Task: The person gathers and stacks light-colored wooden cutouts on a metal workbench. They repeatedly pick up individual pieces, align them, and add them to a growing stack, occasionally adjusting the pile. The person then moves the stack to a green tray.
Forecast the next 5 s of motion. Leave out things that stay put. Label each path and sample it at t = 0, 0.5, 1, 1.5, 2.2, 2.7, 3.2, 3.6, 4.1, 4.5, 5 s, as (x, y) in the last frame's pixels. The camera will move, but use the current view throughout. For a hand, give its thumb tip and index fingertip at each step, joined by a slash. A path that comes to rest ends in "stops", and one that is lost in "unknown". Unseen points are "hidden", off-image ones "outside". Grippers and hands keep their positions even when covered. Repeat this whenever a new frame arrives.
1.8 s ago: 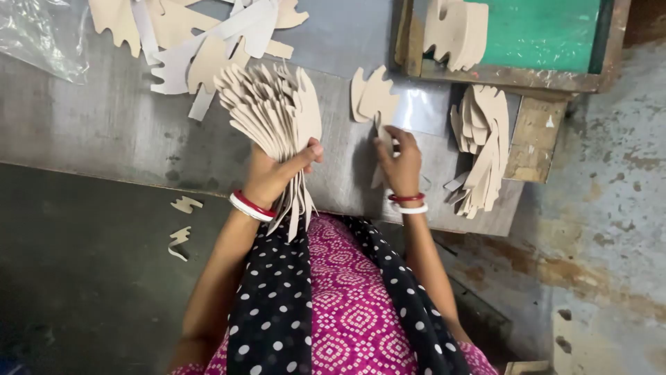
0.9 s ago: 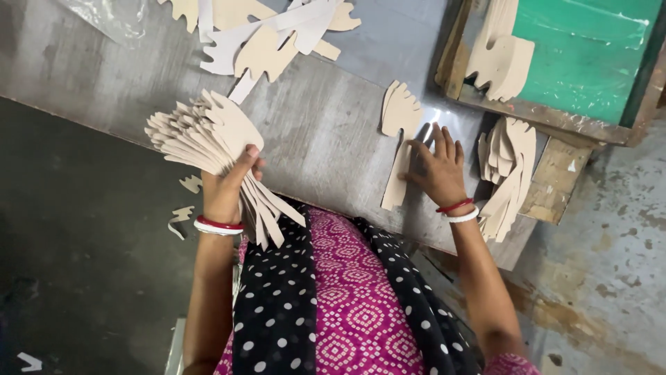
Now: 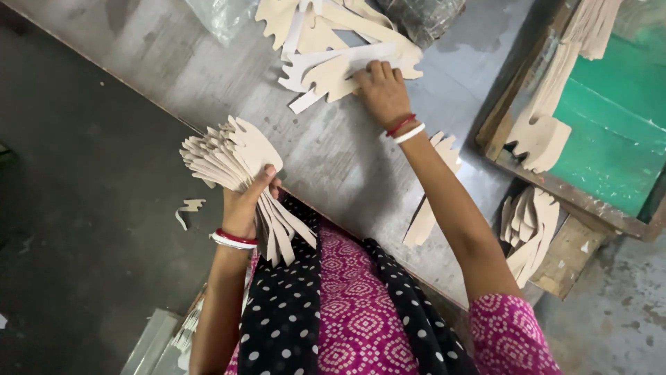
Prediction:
fanned bundle of beige cutouts: (242, 170) (255, 171) (252, 175) (292, 158) (307, 157) (241, 131) (244, 141) (235, 170) (256, 168) (199, 168) (243, 165)
beige notched cutout: (335, 77) (325, 120) (340, 130) (303, 132) (321, 142) (257, 104) (251, 113) (235, 145) hidden hidden hidden
beige notched cutout with white back: hidden hidden hidden hidden (344, 144) (542, 190) (433, 162) (433, 162) (433, 162) (433, 162) hidden
beige notched cutout with white back: hidden (301, 62) (301, 62) (301, 62) (301, 62) (301, 62) (301, 62) (298, 68) (252, 140) (188, 141) (231, 139)
beige notched cutout with white back: (381, 74) (381, 74) (381, 74) (381, 74) (381, 74) (381, 74) (381, 74) (381, 74) (381, 74) (366, 118) (336, 105)
left hand: (271, 170)/(267, 165) (282, 170)/(277, 163) (275, 171)/(275, 166) (318, 158)/(316, 147) (323, 173)/(328, 170) (258, 141)/(259, 132) (253, 150)/(261, 146) (252, 169)/(254, 164) (256, 169)/(272, 156) (210, 166)/(217, 160) (255, 161)/(261, 156)
right hand: (356, 96)/(357, 78) (334, 145)/(337, 143) (352, 134)/(352, 135) (328, 161)/(326, 147) (349, 176)/(344, 176) (492, 213)/(501, 202) (394, 157)/(405, 136) (334, 80)/(334, 69) (282, 189)/(269, 167) (339, 121)/(338, 96) (389, 118)/(371, 123)

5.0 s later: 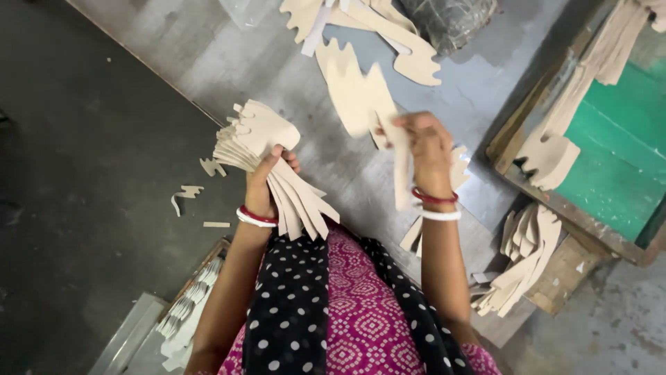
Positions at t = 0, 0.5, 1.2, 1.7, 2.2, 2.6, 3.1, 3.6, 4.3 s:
fanned bundle of beige cutouts: (263, 154) (276, 139) (270, 149) (266, 152) (275, 146) (278, 155) (274, 161) (265, 148) (248, 158)
beige notched cutout with white back: (267, 127) (290, 113) (279, 125) (277, 127) (293, 120) (289, 131) (283, 138) hidden hidden
beige notched cutout with white back: (369, 102) (445, 157) (448, 163) (448, 163) hidden hidden hidden hidden hidden
beige notched cutout: (336, 60) (336, 60) (352, 57) (353, 102) (439, 143) (441, 171) stops
beige notched cutout with white back: hidden hidden hidden (335, 72) (335, 72) (341, 88) (352, 89) (267, 121) (249, 129)
beige notched cutout: (417, 63) (417, 63) (417, 63) (417, 63) (417, 63) (417, 63) (417, 63) (417, 63) (421, 90)
left hand: (277, 151)/(282, 147) (286, 137)/(293, 135) (283, 149)/(287, 143) (283, 154)/(283, 145) (292, 150)/(293, 142) (290, 154)/(294, 149) (289, 157)/(293, 154) (268, 152)/(279, 147) (255, 153)/(263, 149)
right hand: (420, 120)/(401, 123) (450, 184)/(449, 180) (385, 141)/(397, 120) (368, 155)/(369, 140) (433, 162)/(432, 163) (378, 151)/(388, 135) (356, 129)/(355, 113) (316, 190)/(316, 180) (404, 110)/(401, 104)

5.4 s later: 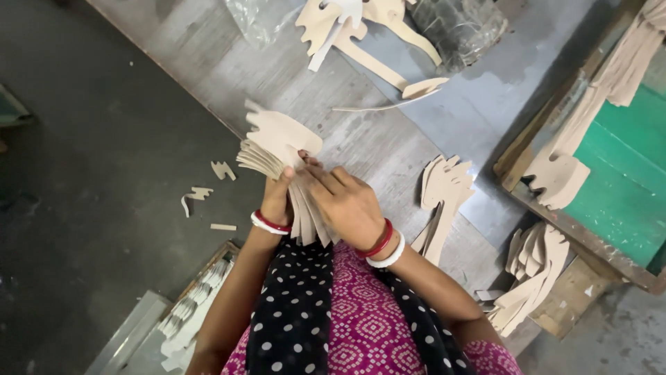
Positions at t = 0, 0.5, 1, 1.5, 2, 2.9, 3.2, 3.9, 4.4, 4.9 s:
fanned bundle of beige cutouts: (283, 161) (238, 158) (261, 164) (351, 147) (408, 168) (317, 135) (348, 145) (328, 144) (318, 138) (314, 139)
beige notched cutout: (284, 135) (230, 132) hidden hidden hidden hidden hidden hidden hidden hidden
beige notched cutout: (419, 91) (419, 91) (428, 116) (425, 170) (421, 220) (459, 170) (417, 190) (390, 180) (385, 189) (380, 190)
left hand: (289, 173)/(301, 153) (244, 159)/(252, 154) (285, 169)/(282, 158) (370, 185)/(368, 170) (413, 207)/(402, 185) (342, 155)/(340, 143) (370, 180)/(369, 157) (354, 179)/(352, 145) (350, 189)/(348, 161) (353, 193)/(353, 166)
right hand: (316, 196)/(302, 171) (357, 139)/(363, 137) (427, 140)/(435, 132) unknown

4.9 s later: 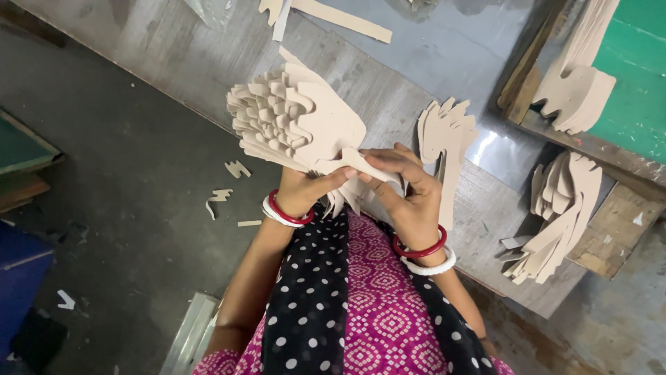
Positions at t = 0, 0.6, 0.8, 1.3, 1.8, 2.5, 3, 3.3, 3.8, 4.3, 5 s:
fanned bundle of beige cutouts: (297, 127) (290, 128) (288, 129) (290, 131) (298, 131) (304, 134) (289, 133) (315, 130) (293, 122) (250, 133) (235, 153)
beige notched cutout: (359, 165) (358, 162) (359, 163) (362, 168) (366, 176) (367, 174) (370, 163) (379, 168) (470, 127) (471, 116) (471, 116)
left hand: (349, 174)/(343, 146) (353, 175)/(343, 148) (355, 179)/(344, 153) (359, 182)/(347, 156) (355, 190)/(350, 161) (358, 189)/(354, 159) (362, 172)/(353, 152) (363, 175)/(355, 150) (335, 154)/(323, 127) (256, 147)/(261, 131) (241, 152)/(247, 145)
right hand: (364, 180)/(367, 162) (366, 178)/(375, 165) (364, 179)/(376, 167) (369, 181)/(381, 182) (363, 189)/(379, 172) (365, 182)/(379, 169) (379, 168)/(387, 164) (418, 159)/(400, 141) (464, 145)/(476, 155) (502, 139)/(515, 132) (473, 136)/(478, 134)

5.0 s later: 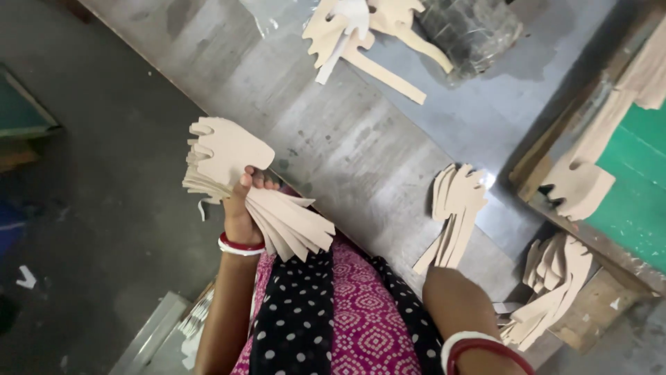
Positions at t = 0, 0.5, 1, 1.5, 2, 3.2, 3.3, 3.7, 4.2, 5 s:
fanned bundle of beige cutouts: (239, 177) (214, 168) (205, 164) (227, 163) (252, 165) (256, 188) (264, 186) (283, 182) (221, 183) (277, 176)
beige notched cutout: (325, 36) (325, 36) (324, 151) (336, 104) (458, 214) stops
beige notched cutout: (395, 16) (395, 16) (406, 152) (396, 142) (388, 133) (415, 155) (415, 152) (290, 161) (215, 155) hidden
beige notched cutout: hidden hidden hidden hidden (364, 128) (364, 128) (364, 128) (364, 128) (360, 133) (283, 168)
loose bunch of white and beige cutouts: (352, 19) (366, 55) (385, 122) (347, 114) stops
left hand: (245, 178)/(252, 171) (222, 173)/(225, 169) (217, 162)/(222, 159) (236, 165)/(243, 161) (257, 166)/(267, 164) (261, 186)/(268, 182) (272, 187)/(278, 183) (285, 192)/(301, 177) (223, 181)/(232, 179) (291, 191)/(295, 174)
right hand: (466, 211)/(470, 211) (357, 73)/(348, 60) (357, 136)/(366, 119) (390, 161)/(391, 159) (448, 240)/(459, 241) (405, 186)/(419, 172) (403, 182)/(416, 166) (292, 209)/(289, 188) (359, 147)/(368, 124) (332, 185)/(342, 164)

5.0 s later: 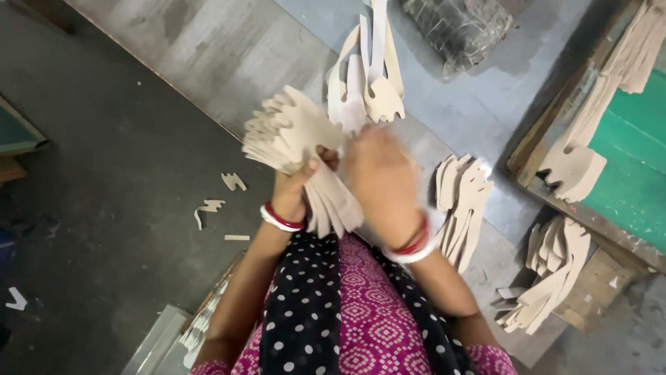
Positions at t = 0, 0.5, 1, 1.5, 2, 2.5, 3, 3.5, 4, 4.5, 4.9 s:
fanned bundle of beige cutouts: (297, 148) (294, 142) (341, 143) (289, 146) (270, 157) (267, 156) (275, 152) (271, 156) (314, 154) (310, 152) (257, 145)
beige notched cutout: (317, 130) (333, 161) (486, 182) (490, 177) (481, 170) stops
beige notched cutout: (376, 121) (376, 121) (376, 121) (376, 121) (373, 140) (399, 145) (395, 128) (440, 130) (342, 137) (334, 134) (260, 120)
beige notched cutout with white back: hidden hidden hidden hidden hidden hidden (378, 154) (453, 133) (354, 133) (350, 132) (347, 139)
left hand: (312, 161)/(313, 146) (319, 171)/(314, 139) (365, 182)/(365, 159) (317, 164)/(309, 149) (289, 164)/(287, 156) (286, 159)/(285, 153) (294, 157)/(293, 151) (297, 165)/(293, 154) (341, 160)/(338, 151) (328, 164)/(326, 142) (263, 145)/(272, 141)
right hand: (360, 151)/(373, 128) (360, 170)/(362, 152) (475, 208)/(472, 207) (484, 189)/(500, 194) (369, 156)/(378, 147) (405, 185)/(409, 182) (386, 148)/(390, 135) (443, 140)/(444, 141) (357, 140)/(368, 137) (333, 172)/(332, 149) (335, 193)/(336, 183)

